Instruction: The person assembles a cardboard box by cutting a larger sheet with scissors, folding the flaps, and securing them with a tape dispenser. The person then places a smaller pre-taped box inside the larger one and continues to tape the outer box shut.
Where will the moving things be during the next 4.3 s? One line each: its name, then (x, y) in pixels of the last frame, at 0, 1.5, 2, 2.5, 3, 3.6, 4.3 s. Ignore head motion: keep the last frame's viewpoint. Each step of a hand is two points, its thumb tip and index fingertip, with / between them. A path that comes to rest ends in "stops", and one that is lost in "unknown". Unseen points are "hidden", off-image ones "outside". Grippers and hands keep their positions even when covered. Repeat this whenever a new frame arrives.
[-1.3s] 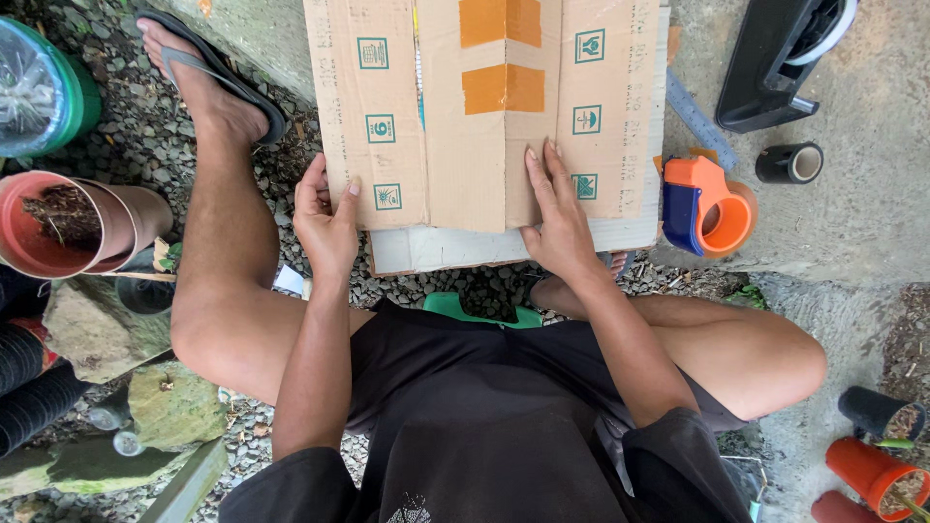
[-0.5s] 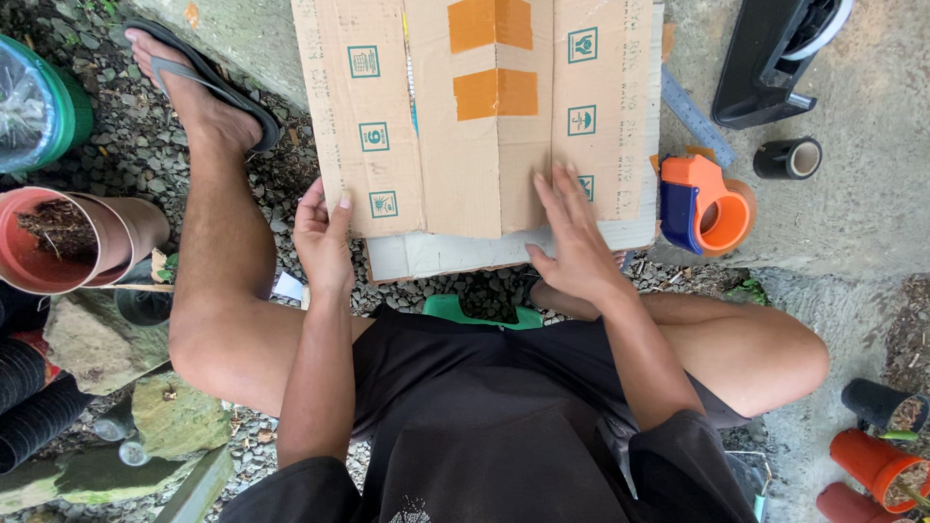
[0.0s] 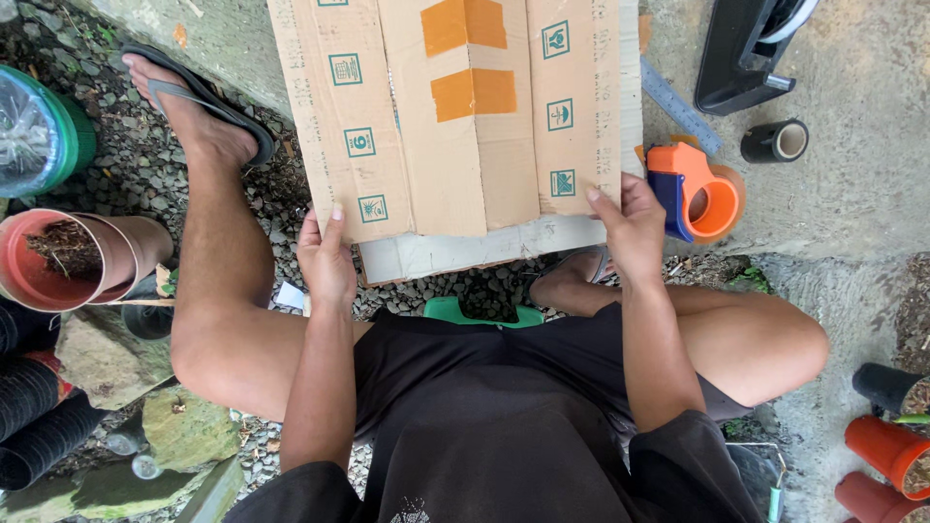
brown cardboard outer box with green symbols: (453, 105) (421, 88) (459, 84) (477, 79) (498, 80) (511, 78) (490, 79)
small cardboard box with orange tape strips: (465, 90) (458, 84) (464, 84) (472, 79) (470, 79) (477, 76) (479, 77)
left hand: (335, 204)/(333, 190) (384, 221)/(348, 185) (399, 226)/(363, 188) (397, 225)/(360, 189) (448, 218)/(416, 174) (465, 138)/(412, 71) (468, 144)/(427, 64)
right hand: (590, 187)/(600, 171) (463, 222)/(487, 181) (463, 211)/(479, 158) (473, 189)/(487, 136) (466, 189)/(492, 127) (467, 200)/(489, 136) (557, 139)/(583, 82)

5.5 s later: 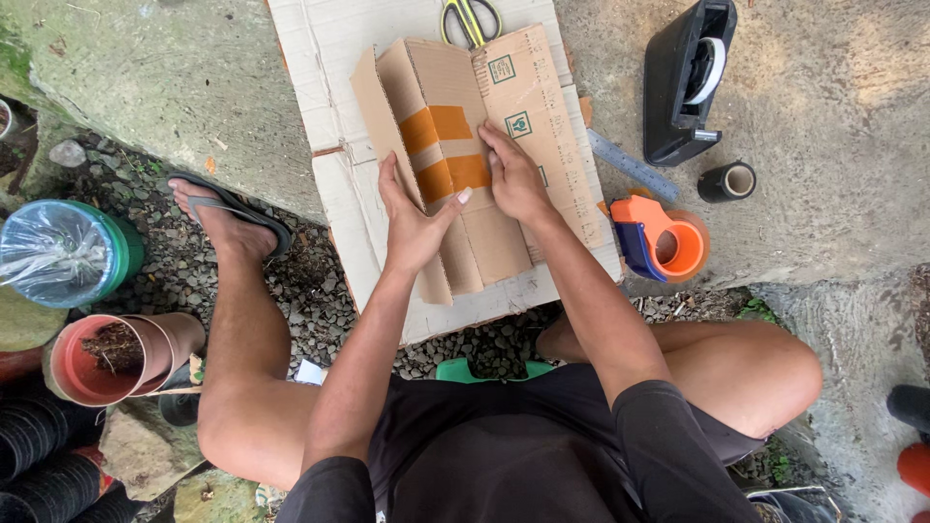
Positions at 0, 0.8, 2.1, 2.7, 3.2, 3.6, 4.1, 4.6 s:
brown cardboard outer box with green symbols: (472, 163) (466, 160) (446, 167) (443, 168) (444, 172) (425, 156) (473, 266) (462, 283)
left hand: (466, 195)/(386, 157) (462, 195)/(392, 156) (461, 191)/(398, 146) (446, 176)/(417, 140) (449, 172)/(371, 158) (456, 235)/(343, 153) (454, 303)/(382, 234) (400, 253)/(378, 249)
right hand: (485, 142)/(470, 109) (490, 137)/(575, 76) (474, 144)/(468, 100) (454, 153)/(446, 108) (451, 169)/(486, 141) (464, 227)/(504, 121) (507, 241)/(521, 193) (497, 247)/(511, 204)

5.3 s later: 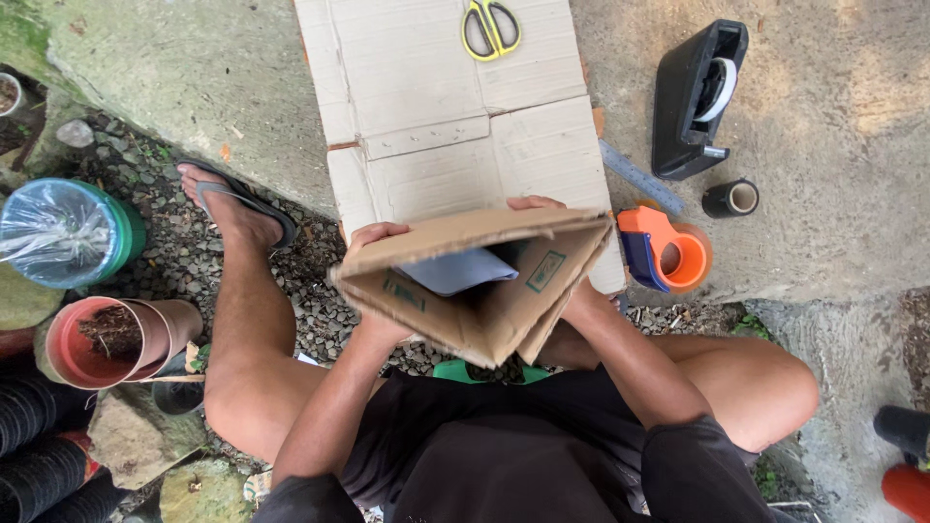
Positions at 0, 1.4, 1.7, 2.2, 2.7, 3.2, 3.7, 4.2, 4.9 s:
brown cardboard outer box with green symbols: (472, 276) (434, 218) (448, 226) (459, 231) (459, 220) (461, 219) (469, 220) (466, 210) (463, 207)
left hand: (452, 299)/(390, 238) (450, 263)/(388, 220) (447, 264)/(411, 243) (445, 252)/(422, 251) (444, 232)/(425, 253) (451, 270)/(426, 209) (459, 250)/(453, 192) (468, 231)/(455, 184) (461, 219)/(465, 191)
right hand: (503, 257)/(529, 208) (478, 279)/(502, 188) (474, 270)/(469, 200) (469, 288)/(457, 197) (455, 240)/(434, 175) (456, 240)/(450, 197) (528, 276)/(544, 227) (540, 214)/(540, 192) (491, 215)/(487, 204)

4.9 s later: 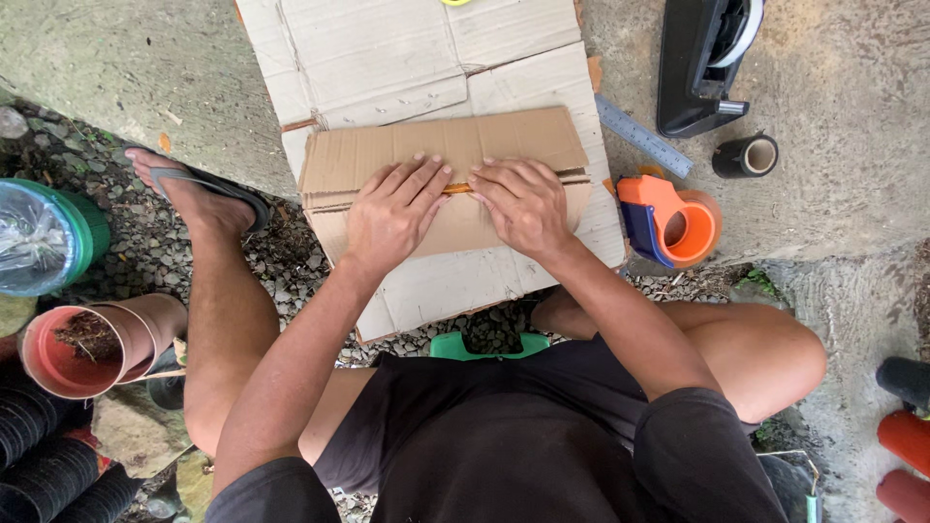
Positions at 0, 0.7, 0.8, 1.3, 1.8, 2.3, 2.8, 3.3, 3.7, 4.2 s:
left hand: (445, 197)/(447, 167) (446, 199)/(445, 168) (444, 202)/(439, 167) (409, 205)/(386, 166) (408, 199)/(386, 159) (413, 192)/(404, 152) (446, 200)/(447, 176) (448, 193)/(445, 163) (450, 195)/(447, 171) (452, 205)/(450, 178)
right hand: (477, 192)/(472, 181) (458, 196)/(461, 169) (458, 195)/(462, 168) (461, 189)/(464, 167) (455, 182)/(458, 161) (454, 182)/(457, 158) (457, 188)/(458, 163) (465, 187)/(463, 170) (466, 191)/(460, 172) (466, 196)/(469, 169)

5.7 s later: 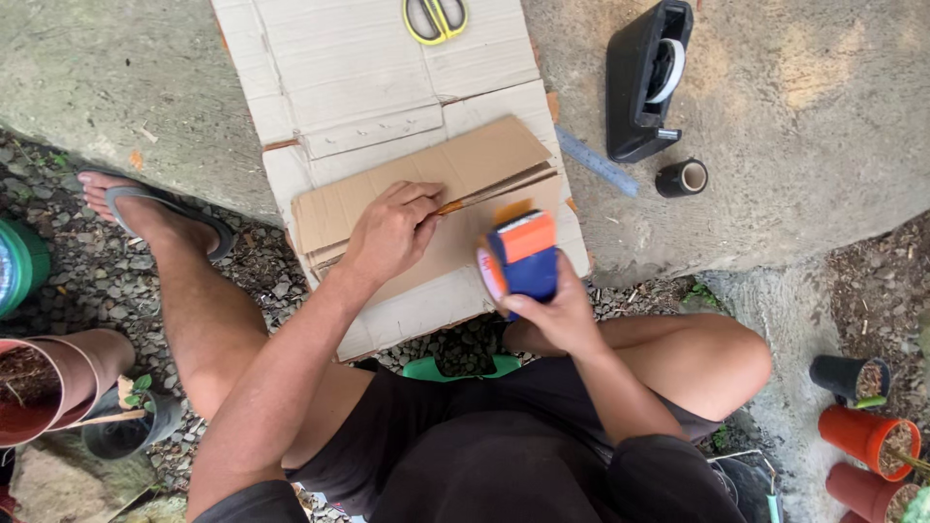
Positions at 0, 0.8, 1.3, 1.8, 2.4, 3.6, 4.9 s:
orange and blue handheld tape dispenser: (523, 261) (469, 234) (460, 228) (465, 222) (472, 238) (470, 230) (475, 229)
left hand: (436, 221)/(439, 211) (452, 178)/(445, 195) (426, 180)/(433, 188) (427, 173)/(435, 179) (438, 160)/(433, 162) (409, 179)/(449, 158) (446, 258)/(427, 166)
right hand: (511, 297)/(528, 253) (452, 256)/(480, 241) (445, 254)/(477, 237) (450, 245)/(475, 233) (458, 258)/(480, 247) (456, 246)/(473, 238) (456, 247)/(497, 219)

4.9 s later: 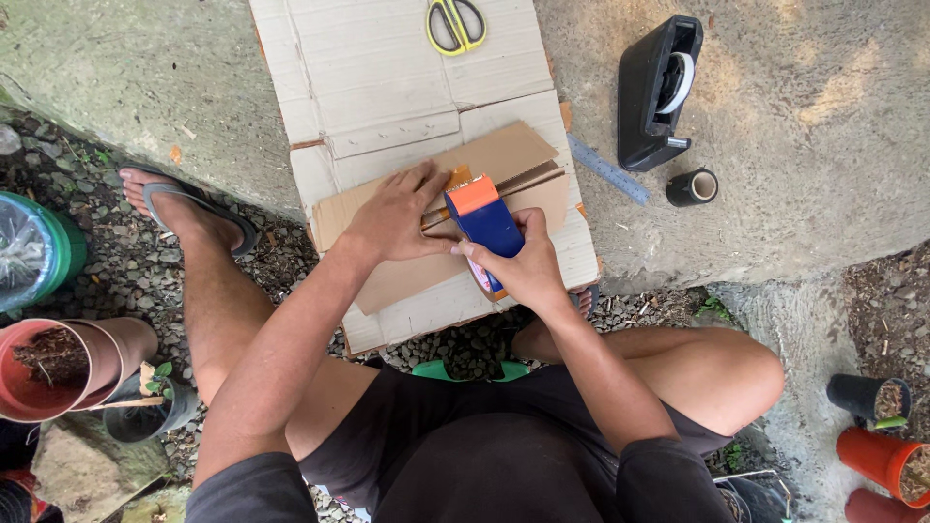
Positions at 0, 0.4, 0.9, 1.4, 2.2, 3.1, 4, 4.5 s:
orange and blue handheld tape dispenser: (487, 230) (486, 230) (483, 226) (485, 242) (497, 280) (496, 290) (493, 288) (484, 276)
left hand: (458, 258)/(443, 170) (456, 250)/(444, 172) (458, 244)/(446, 177) (446, 239)/(457, 182) (445, 234)/(448, 185) (452, 228)/(469, 185) (448, 235)/(457, 183) (464, 238)/(451, 178)
right hand: (468, 246)/(509, 222) (468, 248)/(508, 224) (470, 252)/(507, 219) (473, 269)/(511, 210) (489, 303)/(522, 242) (486, 316)/(522, 254) (485, 307)/(513, 249) (475, 293)/(505, 241)

